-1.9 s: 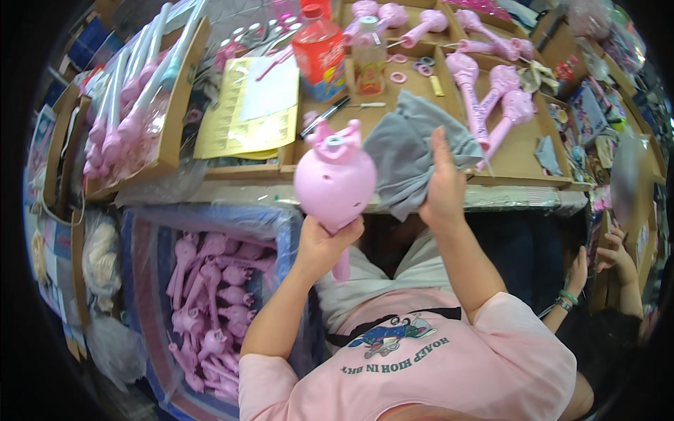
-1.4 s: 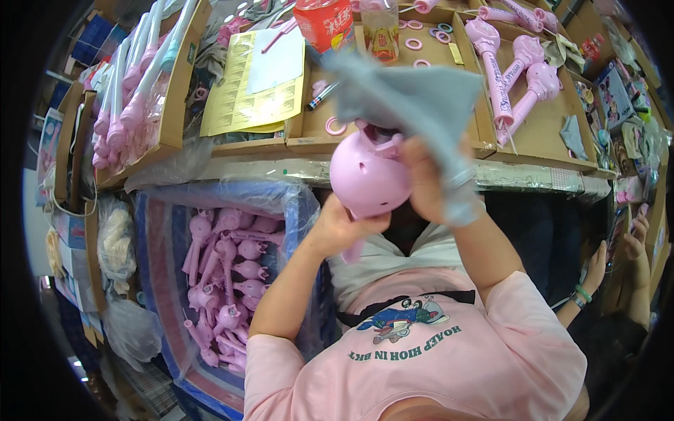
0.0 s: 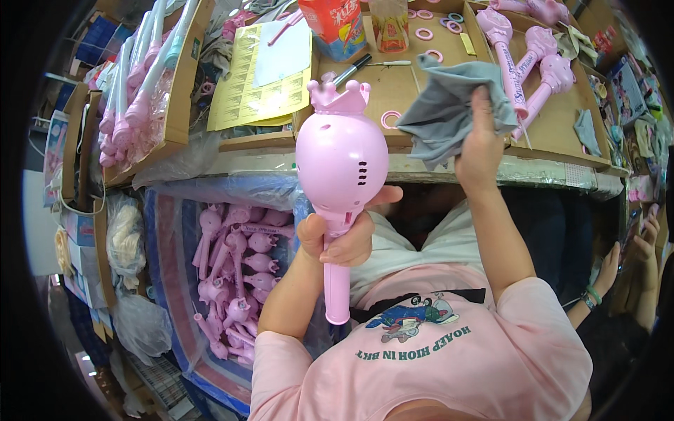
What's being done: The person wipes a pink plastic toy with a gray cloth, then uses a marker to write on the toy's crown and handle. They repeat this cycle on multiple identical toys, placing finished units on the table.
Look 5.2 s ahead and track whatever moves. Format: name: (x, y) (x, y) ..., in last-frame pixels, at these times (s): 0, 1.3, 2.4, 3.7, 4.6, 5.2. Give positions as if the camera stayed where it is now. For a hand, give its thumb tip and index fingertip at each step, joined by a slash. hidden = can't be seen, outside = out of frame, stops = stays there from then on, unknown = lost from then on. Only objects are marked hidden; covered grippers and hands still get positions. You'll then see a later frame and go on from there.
pink toy wand with crown: (339, 200) (308, 166) (262, 170) (233, 242) (247, 194) (250, 198)
gray cloth: (451, 111) (363, 204) (386, 225) (382, 252) (379, 247) (381, 237)
left hand: (299, 215)/(398, 195) (258, 169)/(308, 135) (201, 180)/(229, 133) (204, 243)/(239, 242) (223, 190)/(231, 180) (227, 190)/(233, 177)
right hand: (472, 90)/(461, 79) (347, 241)/(336, 194) (381, 194)/(357, 202) (366, 229)/(376, 218) (374, 238)/(388, 222) (370, 222)/(365, 173)

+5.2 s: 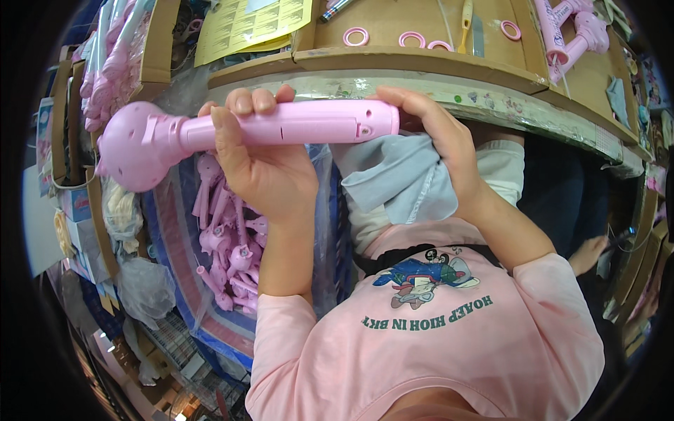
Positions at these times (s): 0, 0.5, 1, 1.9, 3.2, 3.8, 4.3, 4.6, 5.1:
pink toy wand with crown: (232, 128) (210, 162) (210, 154) (227, 125) (271, 101) (265, 110) (268, 128) (287, 146) (292, 155)
gray cloth: (402, 177) (389, 202) (392, 189) (484, 79) outside stops
thin metal blade: (478, 37) (478, 37) (478, 37) (478, 37) (478, 37) (479, 42) (506, 24) (473, 30) (474, 35)
left hand: (205, 123)/(212, 106) (173, 156)/(205, 144) (177, 145)/(201, 130) (181, 135)/(190, 112) (265, 103)/(252, 92) (270, 107)/(246, 94) (289, 133)/(243, 114) (322, 170)/(249, 143) (329, 173)/(266, 151)
right hand: (388, 156)/(384, 94) (377, 206)/(353, 125) (375, 201)/(355, 126) (493, 57)/(482, 31) (494, 36)/(492, 30) (500, 50)/(498, 42) (498, 14)/(495, 32) (462, 49)/(476, 60) (471, 57)/(486, 66)

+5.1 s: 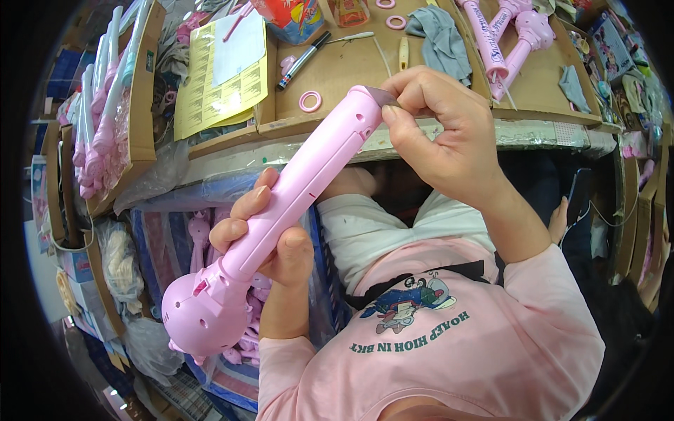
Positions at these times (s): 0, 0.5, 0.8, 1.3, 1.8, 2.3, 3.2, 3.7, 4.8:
pink toy wand with crown: (263, 226) (262, 225) (257, 220) (217, 200) (242, 182) (271, 172) (338, 171) (361, 170) (288, 169)
thin metal blade: (388, 100) (389, 102) (393, 102) (431, 77) (425, 52) (425, 53) (396, 45) stops
left hand: (294, 236)/(243, 226) (293, 238)/(241, 225) (278, 235)/(233, 216) (288, 206)/(248, 158) (208, 183)/(267, 156) (234, 186)/(312, 153) (379, 170)/(367, 129) (387, 198)/(370, 168) (277, 154)/(305, 153)
right hand: (396, 114)/(411, 118) (400, 116)/(415, 123) (401, 118)/(412, 125) (418, 42)/(423, 56) (422, 33)/(433, 42) (420, 30)/(428, 33) (367, 128)/(321, 101) (383, 62)/(360, 52) (369, 29)/(364, 20)

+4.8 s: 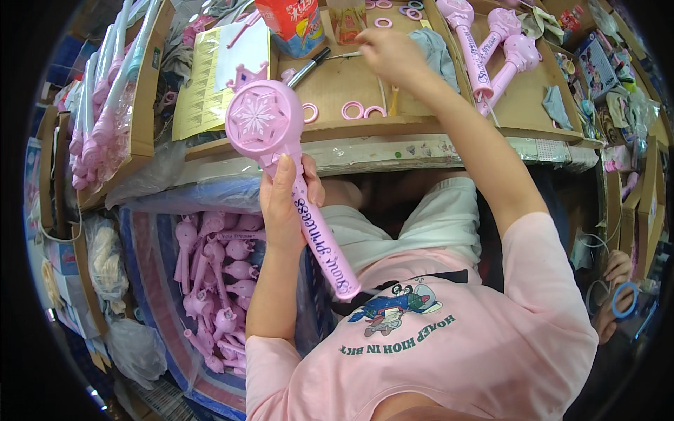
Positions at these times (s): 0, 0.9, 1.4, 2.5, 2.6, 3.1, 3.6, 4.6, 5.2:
pink toy wand with crown: (286, 174) (268, 197) (257, 189) (323, 178) (324, 178) (323, 179) (323, 179) (328, 186) (328, 186)
black and silver marker: (307, 68) (372, 197) (430, 145) (411, 130) stops
left hand: (277, 158)/(303, 160) (208, 180)/(250, 196) (225, 164)/(257, 175) (353, 190)/(331, 170) (353, 190)/(331, 170) (354, 190)/(331, 168) (354, 191)/(330, 169) (354, 203)/(345, 191) (353, 203)/(347, 188)
right hand: (367, 48)/(363, 39) (324, 196)/(321, 200) (406, 129)/(409, 106) (363, 105)/(372, 90) (364, 105)/(373, 91) (367, 102)/(376, 91) stops

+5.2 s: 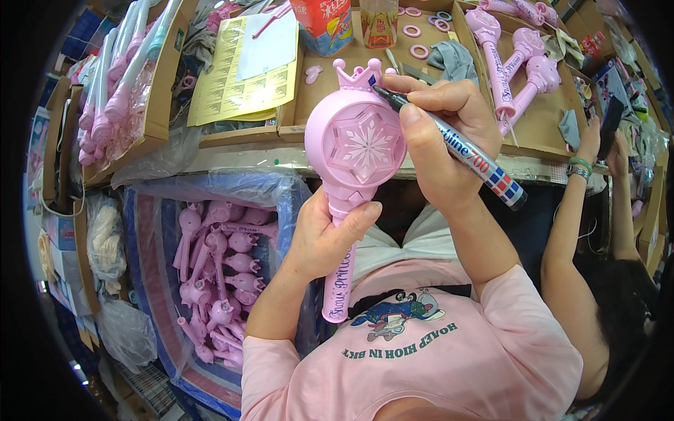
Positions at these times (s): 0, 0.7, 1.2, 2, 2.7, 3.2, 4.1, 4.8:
pink toy wand with crown: (350, 189) (351, 190) (308, 180) (248, 186) (227, 161) (248, 143) (240, 139) (219, 149)
black and silver marker: (454, 144) (456, 142) (472, 132) (373, 195) (380, 90) (391, 90) stops
left hand: (374, 209)/(368, 192) (374, 209)/(367, 194) (323, 191)/(341, 179) (196, 145)/(240, 130) (195, 150)/(240, 136) (190, 158)/(255, 118) (214, 146)/(252, 115) (219, 148)/(220, 131)
right hand: (405, 109)/(415, 100) (409, 109)/(419, 97) (418, 116)/(447, 96) (345, 213)/(345, 188) (381, 102)/(386, 67) (315, 261)/(317, 236) (318, 229)/(319, 205) (325, 208)/(323, 159)

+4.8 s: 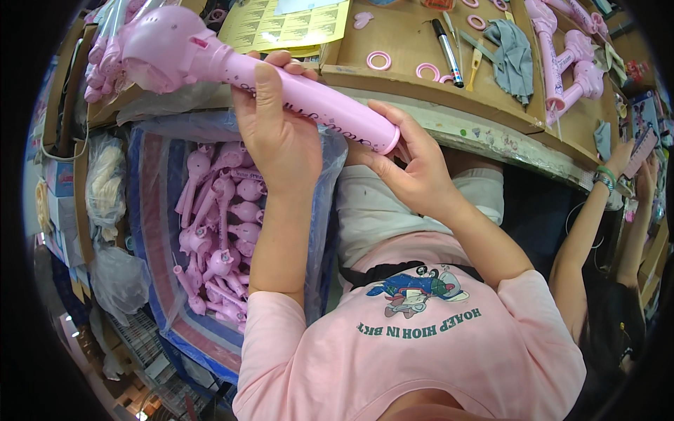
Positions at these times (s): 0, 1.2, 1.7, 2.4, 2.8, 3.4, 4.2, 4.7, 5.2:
pink toy wand with crown: (253, 76) (238, 91) (292, 62) (416, 132) (392, 111) (344, 98) (343, 79) (361, 89) (364, 90)
gray cloth: (511, 59) (511, 59) (511, 59) (511, 59) (511, 59) (511, 59) (511, 59) (506, 60) (509, 14)
left hand: (256, 72)/(257, 55) (243, 83)/(263, 61) (256, 77)/(319, 43) (415, 169)/(413, 112) (402, 165)/(399, 113) (332, 125)/(382, 102) (318, 80)/(358, 71) (350, 76)/(377, 83) (356, 78)/(379, 85)
right hand: (365, 160)/(371, 106) (360, 185)/(356, 144) (365, 212)/(348, 185) (379, 174)/(373, 147) (383, 177)/(378, 169) (374, 215)/(368, 197) (436, 111)/(432, 100) (515, 26)/(515, 27) (544, 18)/(532, 9)

